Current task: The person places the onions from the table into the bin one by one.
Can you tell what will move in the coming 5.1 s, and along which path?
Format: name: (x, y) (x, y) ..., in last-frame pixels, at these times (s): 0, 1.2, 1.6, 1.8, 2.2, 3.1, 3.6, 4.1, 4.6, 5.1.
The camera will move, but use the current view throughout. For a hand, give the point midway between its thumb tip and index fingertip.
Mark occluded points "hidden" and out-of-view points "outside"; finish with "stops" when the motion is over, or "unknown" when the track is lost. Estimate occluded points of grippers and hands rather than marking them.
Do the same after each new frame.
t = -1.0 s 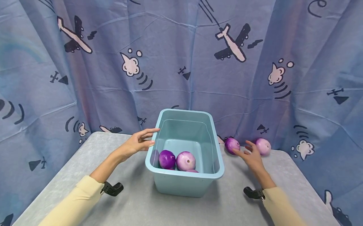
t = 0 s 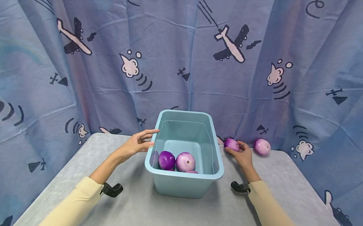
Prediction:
purple onion: (231, 146) (236, 148) (238, 149) (239, 149) (240, 149) (239, 143) (228, 135) (216, 133) (204, 133) (198, 155)
right hand: (238, 145) (243, 147) (245, 148) (246, 148) (248, 148) (247, 142) (237, 134) (225, 131) (214, 132) (216, 131)

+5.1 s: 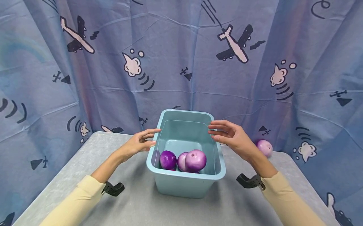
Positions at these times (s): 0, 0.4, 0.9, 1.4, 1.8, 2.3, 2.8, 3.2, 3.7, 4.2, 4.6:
right hand: (218, 131) (229, 134) (246, 143) (264, 151) (279, 154) (287, 157) (281, 156) (278, 153) (275, 150) (272, 148) (270, 148)

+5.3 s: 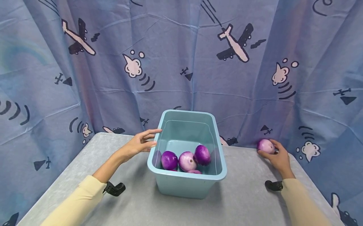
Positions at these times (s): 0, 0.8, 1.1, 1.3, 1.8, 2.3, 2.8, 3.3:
purple and pale pink onion: (266, 148) (266, 149) (263, 150) (260, 151) (257, 150) (253, 142) (242, 131) hidden
right hand: (271, 146) (272, 147) (269, 149) (268, 149) (266, 148) (261, 140) (251, 130) unknown

